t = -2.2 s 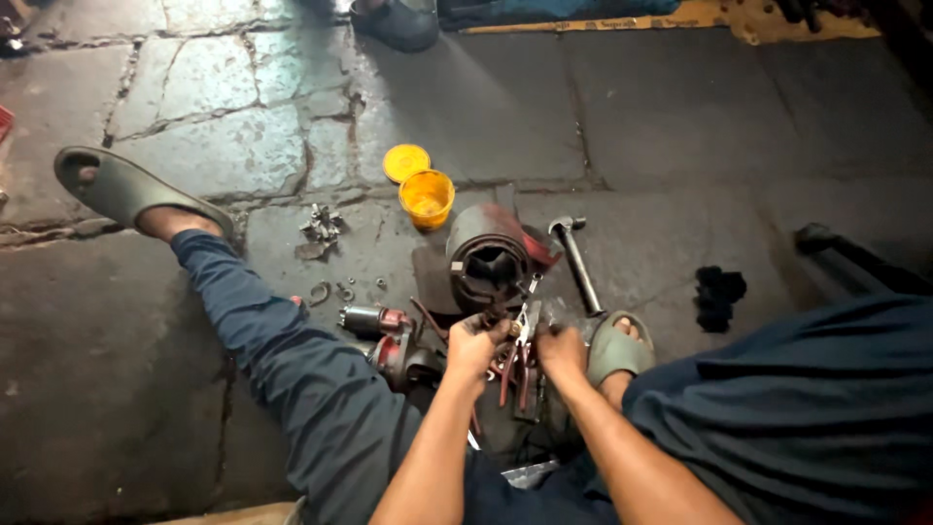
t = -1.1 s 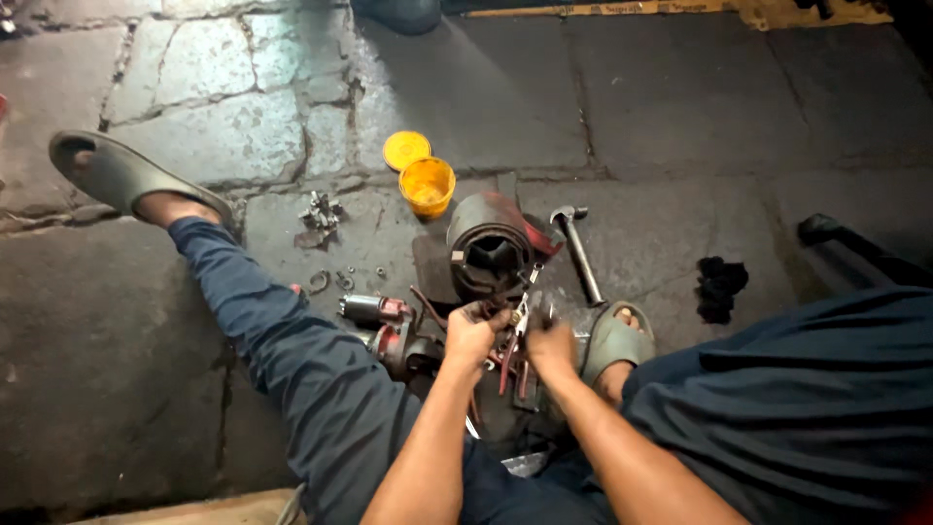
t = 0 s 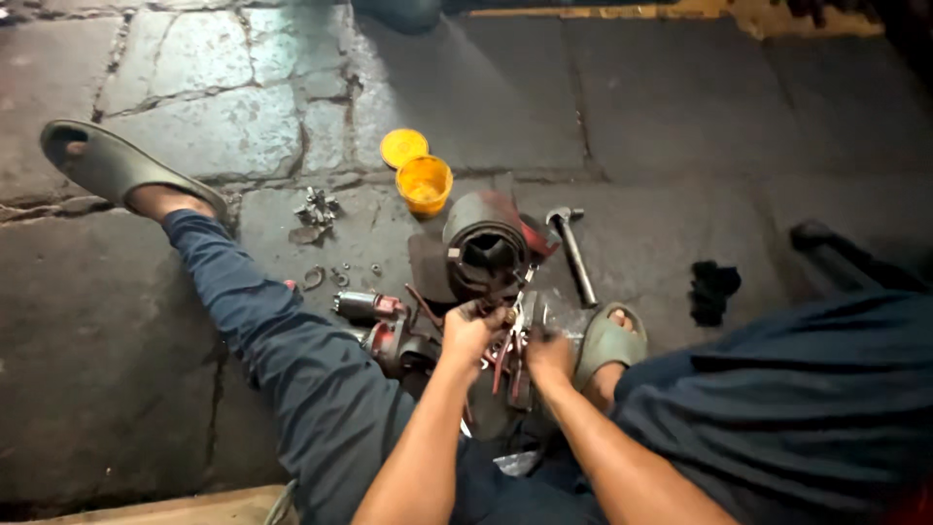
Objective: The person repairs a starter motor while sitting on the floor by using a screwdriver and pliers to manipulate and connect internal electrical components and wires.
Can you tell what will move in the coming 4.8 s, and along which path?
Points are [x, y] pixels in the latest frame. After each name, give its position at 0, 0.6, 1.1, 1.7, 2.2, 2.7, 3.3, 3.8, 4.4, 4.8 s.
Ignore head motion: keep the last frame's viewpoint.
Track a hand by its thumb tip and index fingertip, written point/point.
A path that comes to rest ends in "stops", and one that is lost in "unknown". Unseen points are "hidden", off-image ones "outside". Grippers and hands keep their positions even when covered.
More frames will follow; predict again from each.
flat metal file: [541, 321] [544, 314] [539, 311] [539, 318] [539, 307] [532, 319] [527, 321] [518, 332] [510, 324] [508, 332]
right hand: [534, 319]/[533, 327] [539, 313]/[539, 327] [529, 312]/[527, 326] [526, 316]/[525, 334] [525, 309]/[527, 317] [527, 316]/[528, 316] [516, 335]/[522, 335] [507, 344]/[511, 349] [496, 344]/[507, 361] [497, 348]/[509, 356]

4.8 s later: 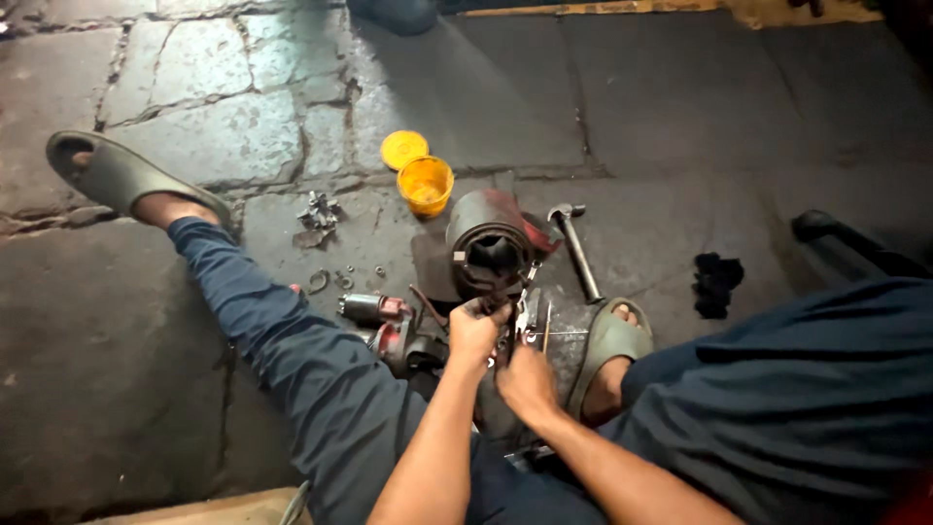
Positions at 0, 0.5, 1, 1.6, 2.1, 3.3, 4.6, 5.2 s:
flat metal file: [512, 330] [520, 333] [515, 338] [517, 319] [514, 320] [513, 334] [513, 325] [512, 309]
right hand: [501, 346]/[513, 354] [508, 343]/[512, 361] [501, 340]/[508, 374] [505, 344]/[513, 357] [506, 346]/[515, 355] [506, 363]/[509, 374] [506, 354]/[513, 352] [504, 355]/[509, 367]

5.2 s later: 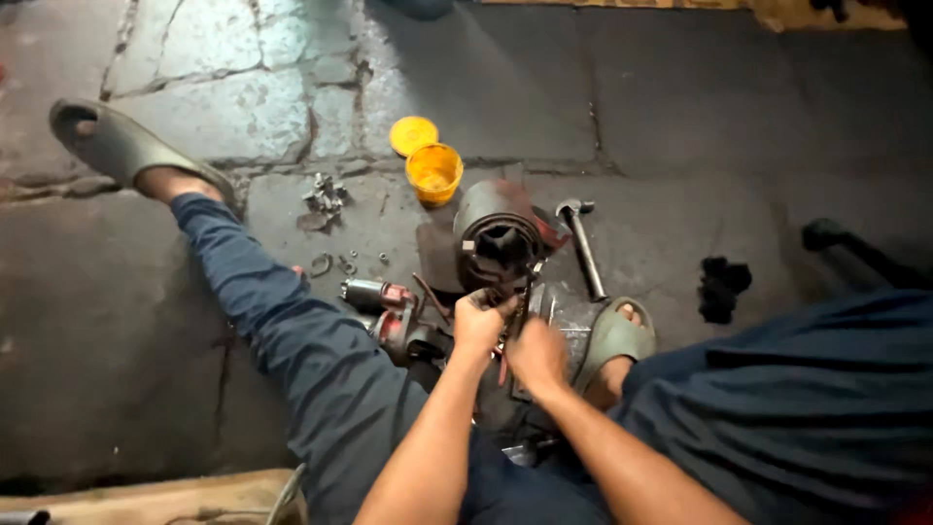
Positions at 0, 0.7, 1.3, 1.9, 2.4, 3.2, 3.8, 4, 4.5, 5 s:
flat metal file: [523, 305] [560, 304] [565, 302] [562, 307] [557, 319] [560, 310] [553, 311] [554, 312] [569, 300] [553, 313]
right hand: [513, 351]/[518, 363] [544, 317]/[546, 320] [548, 327]/[542, 322] [553, 313]/[549, 317] [556, 332]/[557, 319] [559, 326]/[561, 317] [552, 326]/[554, 319] [549, 324]/[549, 324] [555, 310]/[556, 318] [543, 318]/[544, 321]

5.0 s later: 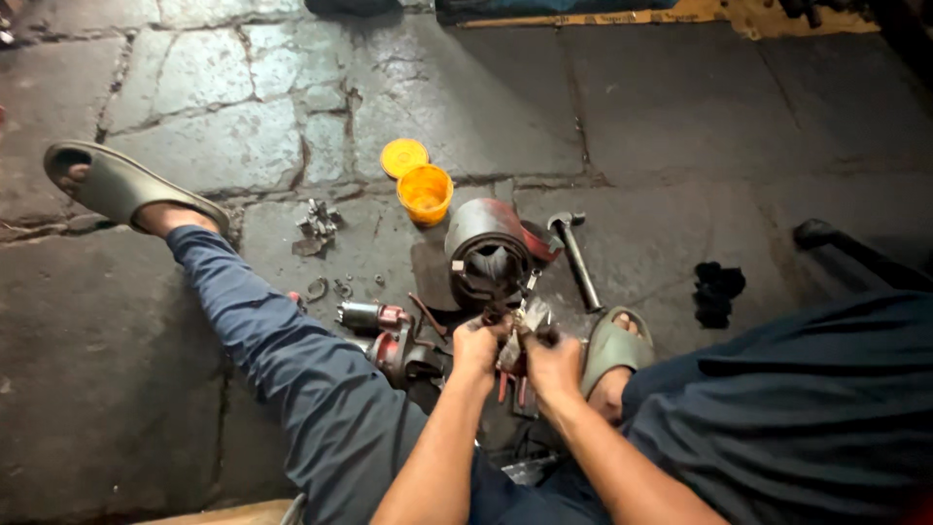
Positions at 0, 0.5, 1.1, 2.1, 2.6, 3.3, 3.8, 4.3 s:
flat metal file: [541, 321] [554, 307] [557, 299] [548, 319] [550, 297] [542, 316] [554, 305] [549, 309]
right hand: [531, 327]/[533, 330] [542, 321]/[540, 322] [545, 312]/[546, 316] [534, 326]/[535, 326] [543, 318]/[541, 316] [529, 325]/[528, 328] [544, 313]/[546, 316] [544, 320]/[544, 321]

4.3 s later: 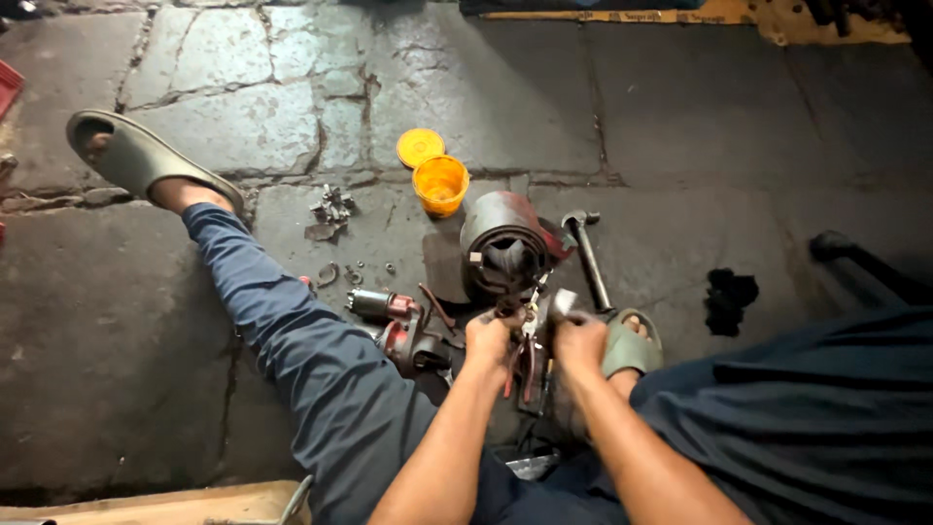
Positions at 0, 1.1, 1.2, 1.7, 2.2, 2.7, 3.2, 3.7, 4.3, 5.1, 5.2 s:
right hand: [556, 316]/[557, 317] [553, 316]/[552, 316] [556, 313]/[554, 317] [557, 321]/[556, 320] [548, 316]/[551, 317] [547, 317]/[548, 318] [541, 320]/[544, 325] [539, 318]/[546, 322] [531, 322]/[541, 330] [537, 321]/[546, 324] [544, 315]/[547, 317]

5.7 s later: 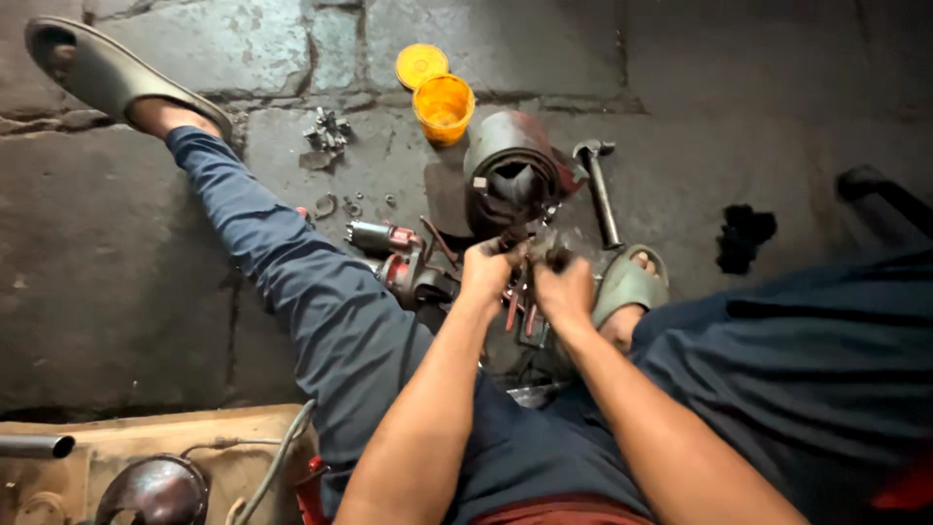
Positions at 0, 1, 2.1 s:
flat metal file: [553, 248] [573, 232] [563, 231]
right hand: [542, 253]/[546, 254] [559, 238]/[553, 241] [548, 244]/[550, 243]

